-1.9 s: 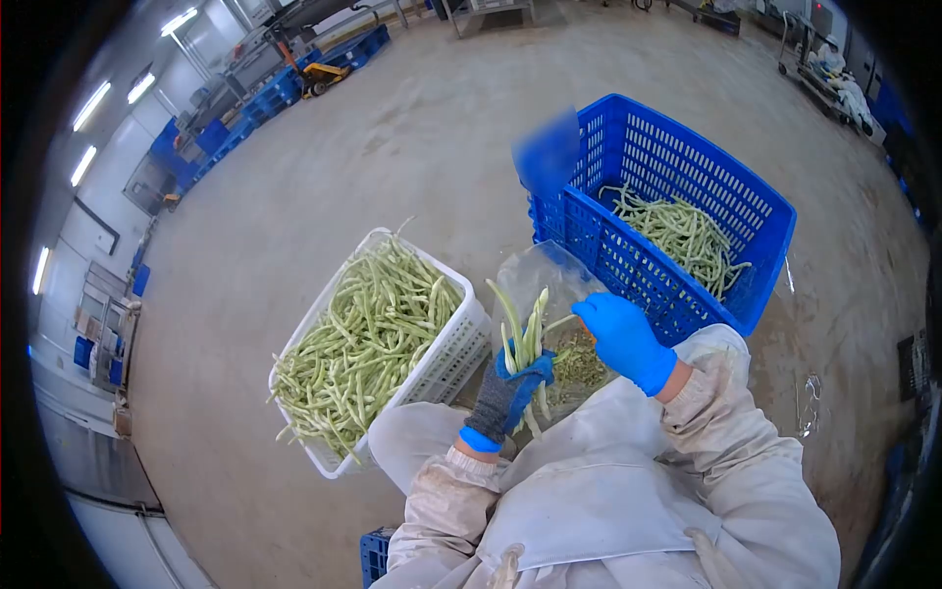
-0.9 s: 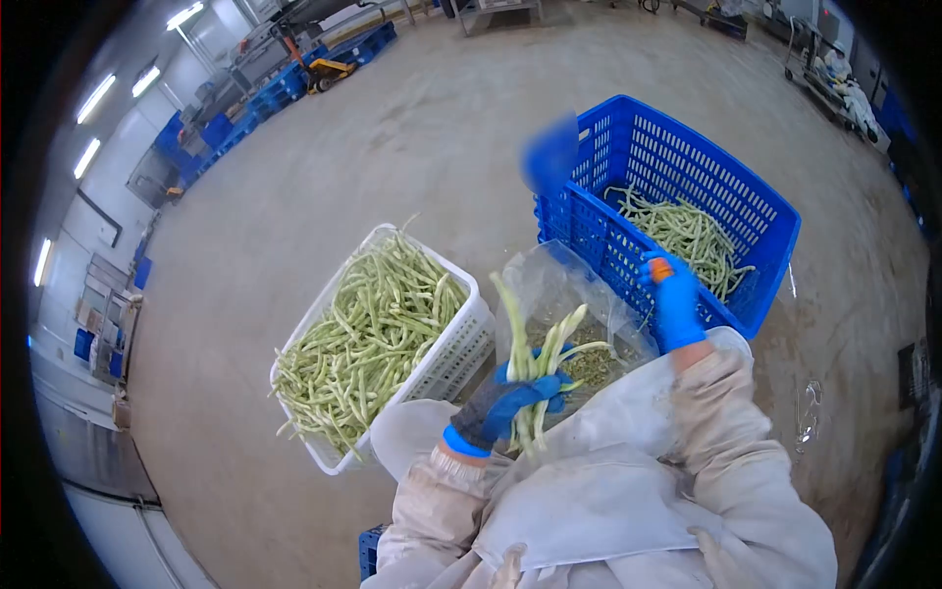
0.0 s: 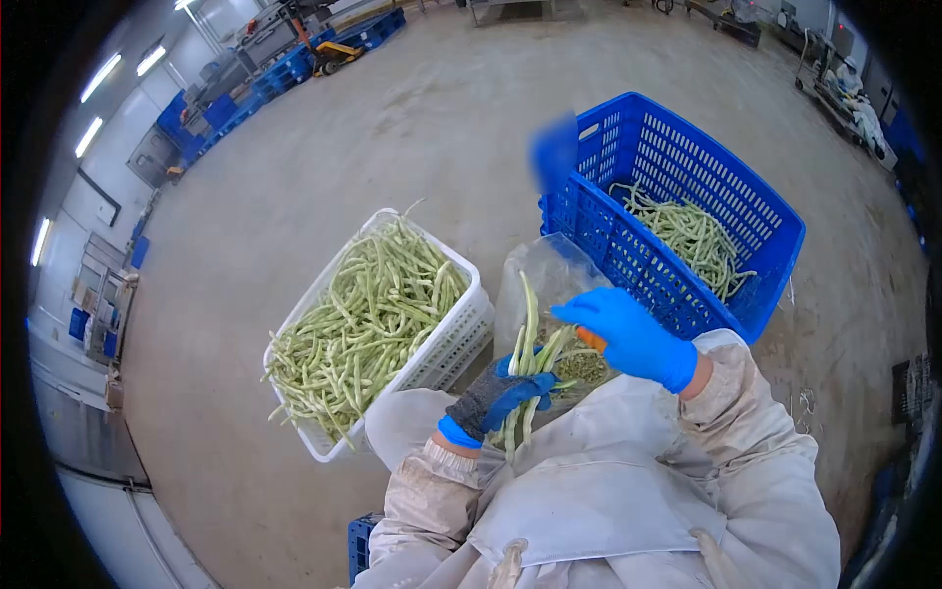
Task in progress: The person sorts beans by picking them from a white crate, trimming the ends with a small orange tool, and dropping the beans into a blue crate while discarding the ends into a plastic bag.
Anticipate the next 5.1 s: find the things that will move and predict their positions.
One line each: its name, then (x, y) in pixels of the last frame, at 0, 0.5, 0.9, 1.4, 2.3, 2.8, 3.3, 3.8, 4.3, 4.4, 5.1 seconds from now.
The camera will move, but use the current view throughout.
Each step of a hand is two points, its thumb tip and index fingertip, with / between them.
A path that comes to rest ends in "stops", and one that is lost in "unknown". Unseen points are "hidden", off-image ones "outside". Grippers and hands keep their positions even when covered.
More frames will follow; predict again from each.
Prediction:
small orange trimming tool: (590, 339) (609, 304) (564, 363) (576, 343) (596, 312) (647, 263) (593, 367) (599, 343) (554, 368) (557, 359) (580, 361)
bunch of green beans: (528, 370) (527, 375) (531, 383) (540, 382) (544, 378) (533, 369) (506, 344) (503, 341) (484, 340) (483, 341) (490, 347)
left hand: (548, 381)/(551, 365) (550, 387)/(557, 377) (558, 394)/(564, 387) (560, 400)/(568, 380) (560, 395)/(565, 378) (550, 384)/(555, 362) (495, 321)/(501, 306) (497, 324)/(501, 305) (465, 320)/(474, 289) (472, 322)/(481, 291) (461, 334)/(472, 288)
right hand: (590, 325)/(570, 309) (600, 300)/(582, 287) (563, 363)/(548, 361) (570, 335)/(554, 324) (595, 298)/(571, 283) (635, 266)/(629, 256) (584, 365)/(569, 350) (605, 330)/(598, 322) (546, 365)/(535, 350) (548, 359)/(538, 348) (571, 356)/(559, 339)

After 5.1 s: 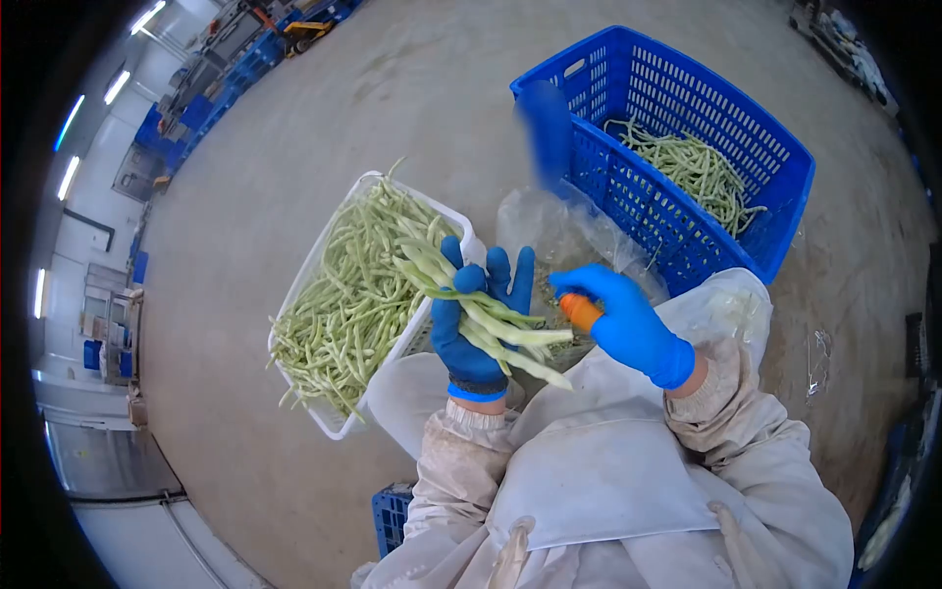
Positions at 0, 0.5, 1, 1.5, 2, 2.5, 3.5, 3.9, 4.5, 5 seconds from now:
small orange trimming tool: (580, 312) (569, 353) (603, 316) (546, 327) (600, 298) (576, 321) (577, 318) (536, 315) (580, 327) (601, 332)
bunch of green beans: (475, 306) (473, 302) (485, 304) (469, 294) (475, 297) (458, 294) (442, 290) (447, 280) (609, 68) hidden
left hand: (441, 296)/(450, 243) (436, 291)/(440, 241) (469, 283)/(471, 249) (473, 272)/(473, 250) (477, 275)/(468, 254) (440, 276)/(441, 258) (426, 266)/(434, 249) (422, 263)/(421, 242) (622, 96)/(588, 90) (362, 318)/(324, 306)
right hand: (569, 308)/(554, 289) (557, 345)/(546, 339) (600, 316)/(590, 313) (538, 322)/(532, 308) (595, 294)/(589, 288) (568, 316)/(558, 298) (565, 316)/(563, 313) (526, 314)/(521, 309) (591, 311)/(585, 306) (597, 331)/(592, 318)

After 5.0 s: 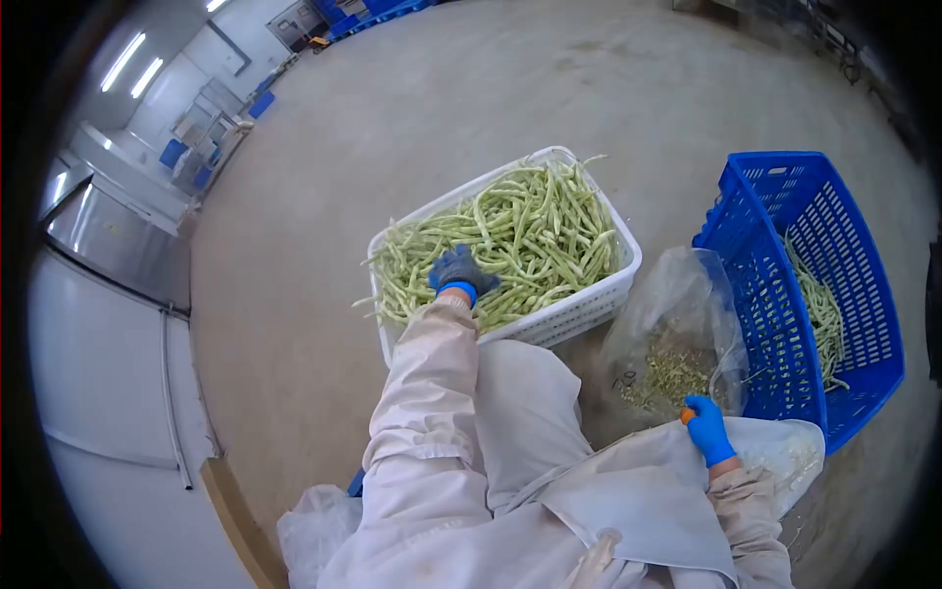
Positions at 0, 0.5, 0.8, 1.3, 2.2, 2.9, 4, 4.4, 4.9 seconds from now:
small orange trimming tool: (687, 417) (686, 415) (689, 412) (686, 408) (791, 321) (758, 347) (749, 377) (747, 379) (741, 364)
bunch of green beans: hidden (410, 248) (389, 232) (336, 176) (739, 368) (704, 372) (689, 387) (688, 390) (703, 394)
left hand: (500, 280)/(465, 246) (433, 271)/(435, 247) (381, 247)/(381, 227) (336, 194)/(333, 158) (727, 388)/(741, 357) (714, 385)/(722, 370) (700, 387)/(712, 376) (701, 393)/(707, 380) (715, 395)/(724, 383)
right hand: (685, 414)/(687, 400) (684, 411)/(680, 405) (685, 411)/(681, 405) (686, 403)/(687, 388) (794, 306)/(779, 292) (755, 339)/(744, 321) (750, 369)/(758, 332) (745, 373)/(745, 349) (742, 366)/(742, 357)

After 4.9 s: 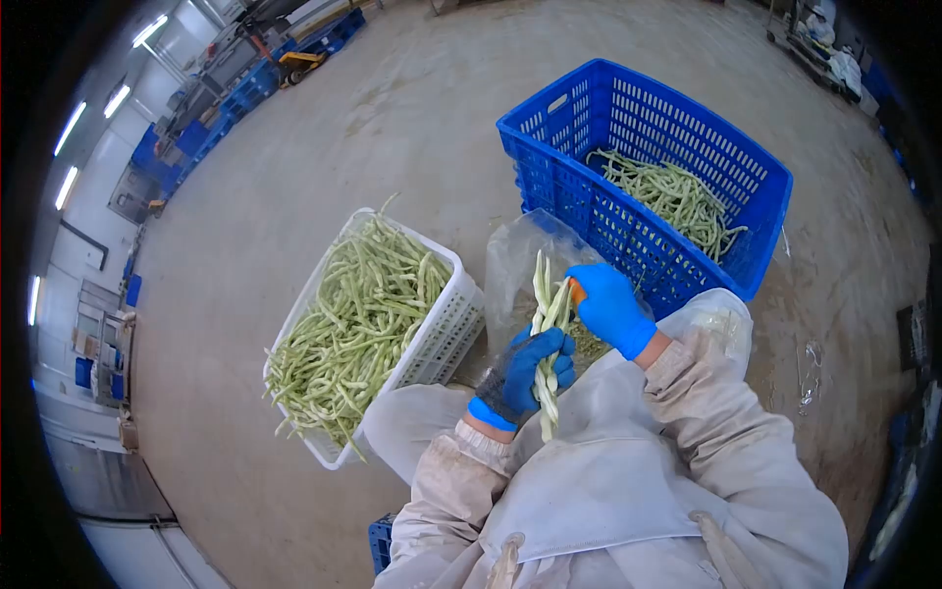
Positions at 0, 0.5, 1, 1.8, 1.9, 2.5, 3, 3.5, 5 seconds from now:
small orange trimming tool: (575, 292) (603, 290) (595, 299) (570, 315) (569, 318) (608, 284) (584, 287) (615, 287) (570, 334)
bunch of green beans: (546, 342) (525, 347) (507, 361) (515, 360) (511, 361) (530, 362) (524, 356) (520, 349) (499, 319)
left hand: (554, 335)/(565, 319) (534, 352)/(555, 329) (506, 368)/(540, 342) (509, 368)/(545, 340) (507, 368)/(542, 340) (540, 375)/(550, 353) (540, 362)/(543, 348) (534, 360)/(538, 346) (507, 309)/(508, 295)
right hand: (578, 292)/(572, 285) (601, 281)/(585, 257) (582, 300)/(564, 293) (558, 315)/(548, 311) (556, 316)/(546, 311) (606, 274)/(595, 254) (574, 287)/(566, 278) (613, 276)/(598, 261) (565, 331)/(556, 306)

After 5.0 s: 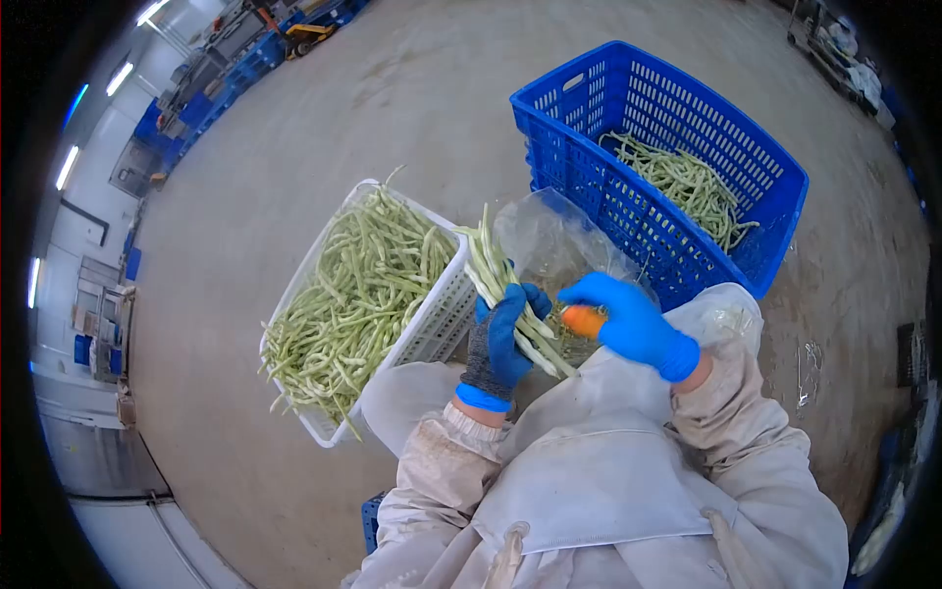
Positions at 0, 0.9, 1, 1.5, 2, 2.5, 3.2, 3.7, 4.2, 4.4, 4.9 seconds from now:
small orange trimming tool: (581, 320) (586, 326) (568, 348) (573, 324) (584, 351) (603, 334) (561, 333) (577, 324) (573, 353) (593, 349) (542, 337)
bunch of green beans: (508, 300) (500, 304) (496, 301) (501, 304) (472, 300) (473, 296) (462, 293) (453, 294) (461, 295) (460, 300) (482, 302)
left hand: (516, 290)/(517, 275) (516, 295)/(510, 277) (513, 292)/(507, 281) (508, 290)/(502, 270) (463, 277)/(477, 281) (455, 271)/(469, 274) (465, 271)/(474, 274) (426, 272)/(432, 233) (436, 276)/(442, 234) (432, 280)/(441, 237) (458, 290)/(474, 241)
right hand: (577, 317)/(569, 290) (583, 318)/(573, 299) (564, 340)/(555, 324) (562, 328)/(553, 323) (578, 349)/(566, 333) (600, 338)/(593, 332) (553, 330)/(547, 326) (561, 321)/(546, 301) (559, 358)/(544, 344) (573, 360)/(559, 348) (533, 333)/(526, 318)

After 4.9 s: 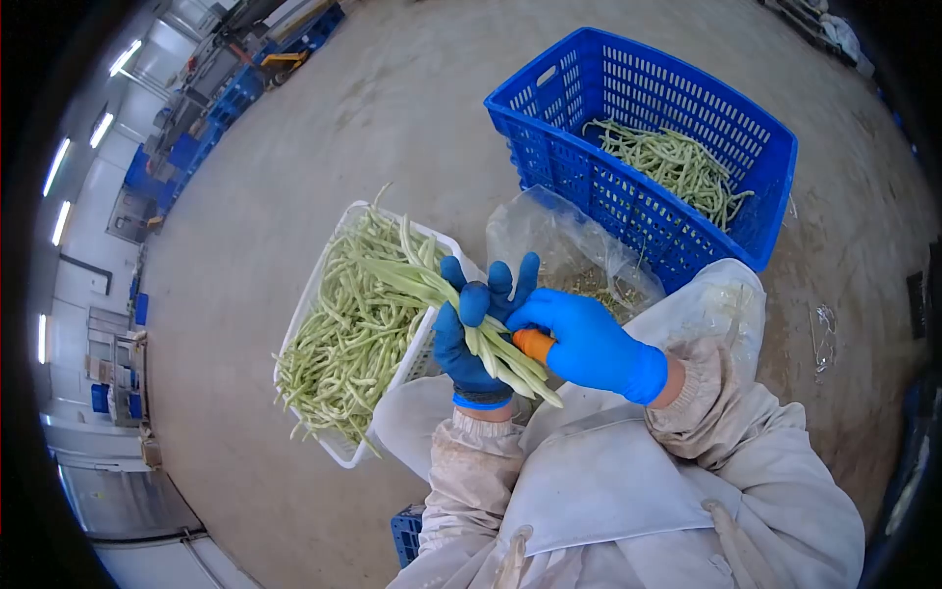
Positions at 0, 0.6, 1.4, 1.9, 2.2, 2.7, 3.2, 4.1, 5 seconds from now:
small orange trimming tool: (533, 343) (544, 341) (622, 319) (581, 352) (581, 341) (621, 298) (616, 337) (618, 326) (612, 334)
bunch of green beans: (467, 317) (485, 309) (485, 298) (504, 288) (501, 288) (592, 224) hidden hidden hidden
bunch of green beans: hidden hidden hidden hidden hidden hidden hidden (306, 393) (279, 388)
left hand: (443, 308)/(451, 258) (470, 304)/(482, 259) (470, 281)/(479, 245) (491, 271)/(491, 233) (495, 279)/(488, 238) (576, 182)/(592, 153) (467, 220)/(460, 206) (307, 373)/(298, 384) (295, 388)/(275, 392)
right hand: (523, 340)/(515, 326) (539, 336)/(532, 327) (618, 311)/(604, 289) (568, 346)/(562, 331) (567, 339)/(560, 322) (615, 292)/(610, 290) (611, 331)/(603, 323) (615, 328)/(611, 325) (608, 336)/(604, 333)

